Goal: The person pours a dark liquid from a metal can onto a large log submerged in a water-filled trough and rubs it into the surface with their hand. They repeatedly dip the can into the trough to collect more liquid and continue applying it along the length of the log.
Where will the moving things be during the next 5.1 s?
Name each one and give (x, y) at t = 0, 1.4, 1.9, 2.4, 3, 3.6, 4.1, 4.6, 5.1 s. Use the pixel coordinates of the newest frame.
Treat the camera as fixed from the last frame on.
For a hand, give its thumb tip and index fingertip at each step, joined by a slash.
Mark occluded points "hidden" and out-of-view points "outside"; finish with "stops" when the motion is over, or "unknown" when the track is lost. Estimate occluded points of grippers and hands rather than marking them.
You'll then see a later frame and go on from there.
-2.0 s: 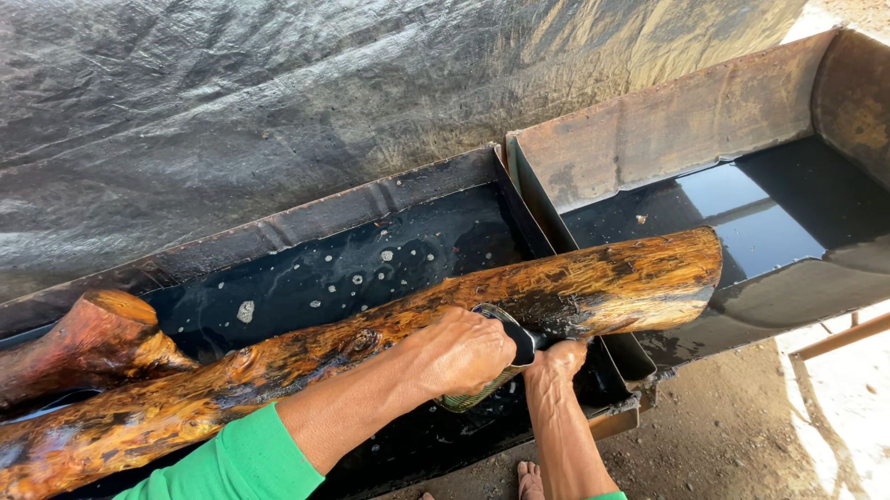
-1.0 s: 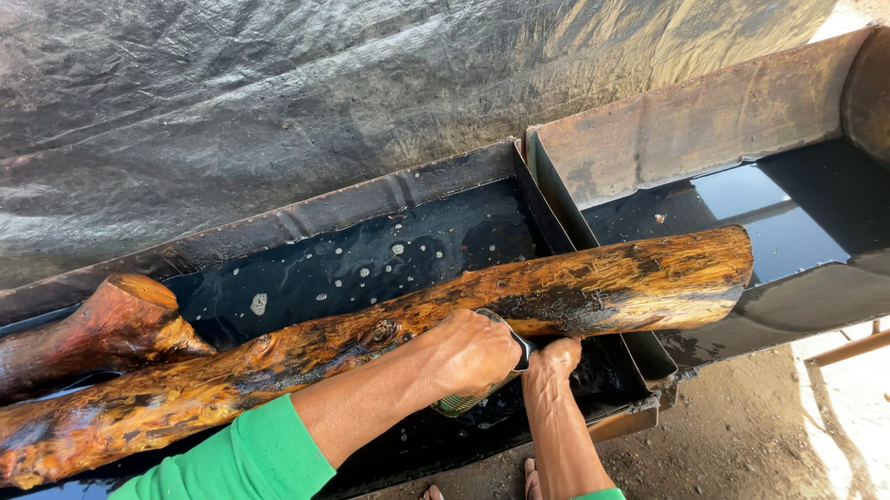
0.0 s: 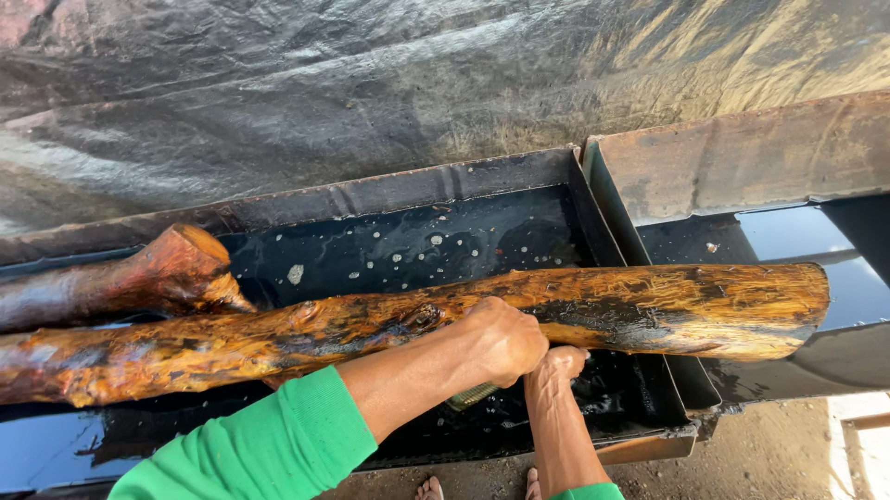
ribbed metal can: (483, 381) (447, 380) (398, 383) (392, 391) (389, 407) (377, 409) (370, 403) (397, 412) (368, 423)
left hand: (496, 372)/(506, 362) (484, 371)/(490, 356) (425, 382)/(427, 362) (410, 380)/(416, 371) (379, 434)/(383, 432) (409, 437)/(415, 425) (400, 440)/(406, 422) (399, 438)/(395, 438) (349, 466)/(348, 465)
right hand: (592, 329)/(564, 298) (563, 314)/(540, 290) (551, 327)/(528, 304) (512, 334)/(491, 313) (506, 364)/(477, 357) (510, 355)/(482, 356) (499, 347)/(469, 350) (496, 367)/(483, 364) (493, 366)/(486, 356)

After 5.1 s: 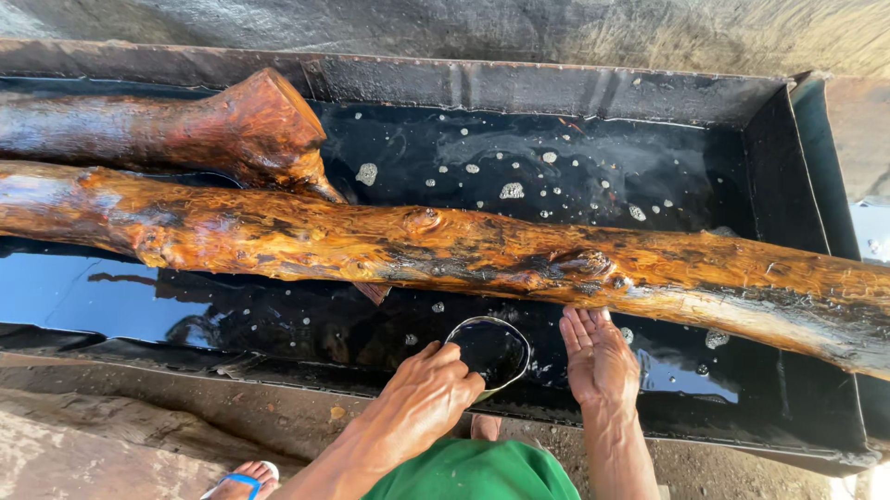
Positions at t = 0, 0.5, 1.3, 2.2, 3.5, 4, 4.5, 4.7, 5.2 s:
ribbed metal can: (485, 357) (474, 357) (473, 357) (472, 359) (473, 358) (474, 357) (531, 332) (547, 319) (526, 307)
left hand: (461, 399)/(459, 397) (453, 396)/(458, 395) (452, 397)/(458, 397) (451, 398)/(457, 397) (452, 399)/(459, 397) (451, 395)/(453, 392) (520, 359)/(506, 365) (527, 344)/(524, 347) (521, 314)/(521, 313)
right hand: (607, 319)/(595, 304) (600, 313)/(593, 309) (592, 309)/(589, 307) (595, 311)/(591, 310) (596, 310)/(591, 309) (603, 322)/(591, 310) (631, 282)/(608, 251) (629, 277)/(613, 248) (631, 276)/(621, 242)

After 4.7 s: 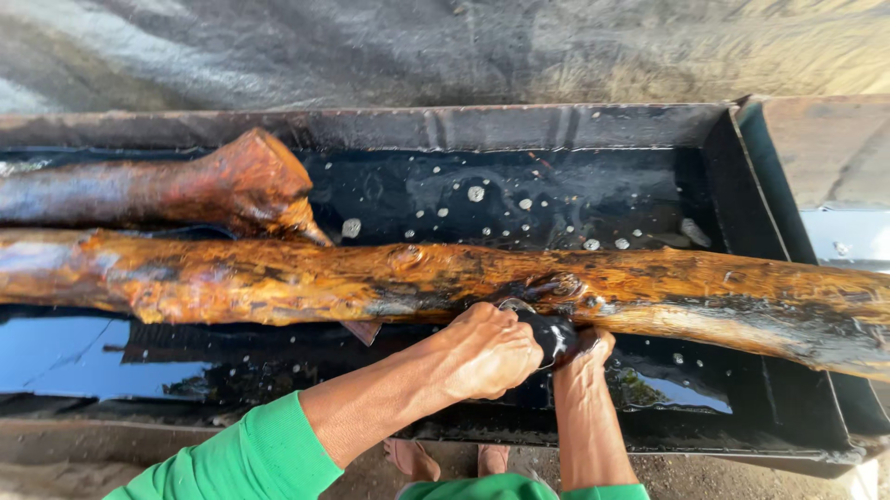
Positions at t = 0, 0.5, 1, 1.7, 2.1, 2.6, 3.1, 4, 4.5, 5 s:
ribbed metal can: (528, 343) (508, 333) (512, 325) (503, 339) (493, 341) (499, 346) (486, 336) (464, 346) (404, 355) (415, 355)
left hand: (512, 369)/(509, 372) (505, 341)/(504, 340) (505, 330)/(506, 325) (509, 319)/(509, 315) (508, 319)/(508, 316) (514, 325)/(513, 319) (511, 314)/(508, 308) (493, 328)/(496, 321) (423, 396)/(434, 378) (432, 397)/(444, 380)
right hand: (607, 297)/(590, 270) (608, 295)/(595, 264) (611, 298)/(598, 266) (617, 297)/(599, 268) (619, 299)/(600, 271) (622, 293)/(599, 268) (619, 313)/(597, 268) (612, 302)/(596, 262) (594, 322)/(546, 305) (589, 324)/(545, 304)

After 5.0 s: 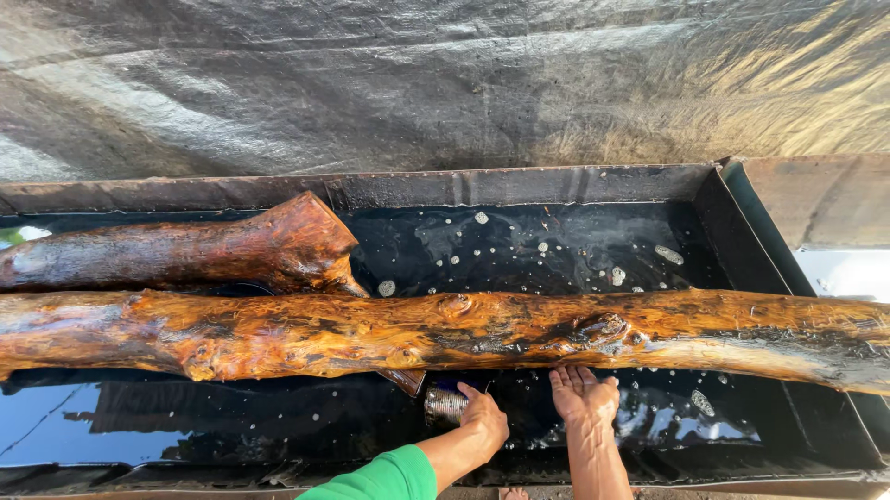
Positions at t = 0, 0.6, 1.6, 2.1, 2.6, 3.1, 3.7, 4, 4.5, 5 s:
ribbed metal can: (451, 406) (473, 406) (499, 363) (472, 367) (435, 372) (423, 377) (409, 368) (415, 358) (351, 339) (392, 339)
left hand: (472, 448)/(480, 431) (461, 430)/(456, 427) (500, 364)/(498, 350) (486, 353)/(485, 347) (453, 349)/(457, 346) (435, 358)/(439, 355) (431, 357)/(433, 346) (444, 356)/(440, 337) (383, 353)/(389, 333) (425, 348)/(428, 328)
right hand: (621, 365)/(573, 349) (610, 353)/(560, 336) (619, 356)/(591, 314) (621, 344)/(591, 304) (559, 342)/(523, 326) (508, 324)/(529, 303) (450, 360)/(472, 283) (445, 357)/(466, 280) (422, 363)/(437, 283) (431, 365)/(446, 279)

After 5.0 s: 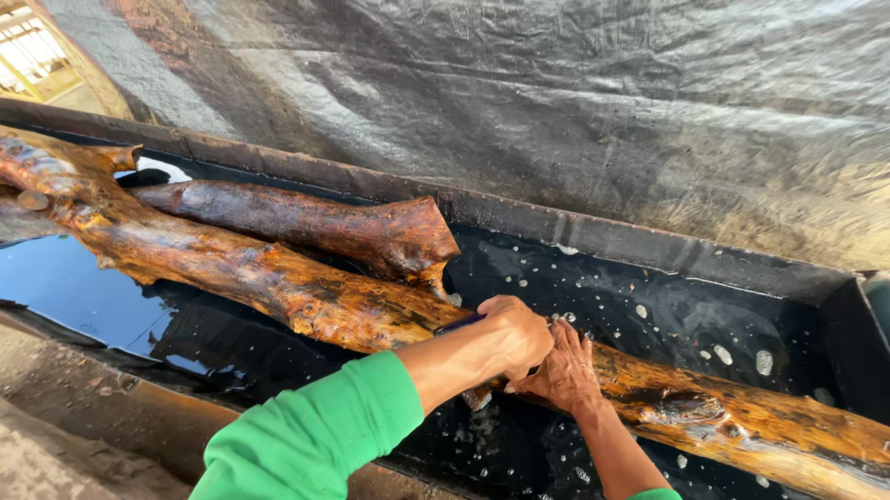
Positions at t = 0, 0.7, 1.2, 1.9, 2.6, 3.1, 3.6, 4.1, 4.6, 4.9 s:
ribbed metal can: (476, 354) (464, 344) (480, 352) (454, 408) (442, 431) (448, 435) (465, 429) (439, 365) (465, 346) (469, 337)
left hand: (505, 373)/(511, 354) (473, 357)/(474, 337) (491, 380)/(490, 334) (441, 444)/(446, 362) (430, 463)/(449, 395) (436, 459)/(462, 398) (451, 463)/(456, 390) (435, 407)/(414, 331) (461, 389)/(439, 322) (468, 380)/(441, 311)
right hand: (503, 391)/(537, 313) (509, 390)/(534, 322) (518, 397)/(541, 324) (520, 394)/(540, 324) (519, 396)/(537, 323) (516, 395)/(536, 324) (517, 397)/(534, 324) (487, 328)/(500, 312) (471, 301)/(484, 308) (479, 304)/(491, 313)

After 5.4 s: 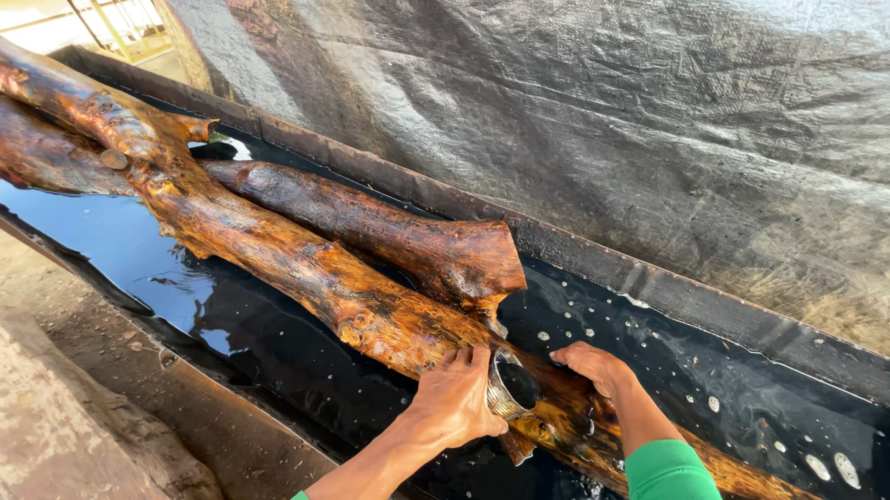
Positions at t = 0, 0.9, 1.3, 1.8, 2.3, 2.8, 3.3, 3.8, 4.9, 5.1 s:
ribbed metal can: (506, 385) (492, 405) (484, 414) (492, 416) (491, 416) (495, 416) (511, 416) (495, 428) (494, 405) (503, 391)
left hand: (501, 429)/(477, 348) (491, 456)/(460, 368) (483, 465)/(452, 377) (488, 467)/(460, 378) (487, 467)/(462, 379) (491, 469)/(463, 379) (504, 469)/(477, 372) (489, 484)/(469, 378) (484, 458)/(469, 365) (490, 438)/(477, 351)
right hand: (547, 348)/(542, 351) (585, 377)/(571, 372) (588, 383)/(579, 379) (578, 380)/(576, 374) (576, 372)/(579, 373) (585, 362)/(579, 365) (591, 397)/(580, 394) outside (613, 407)/(616, 403) (545, 364)/(547, 371)

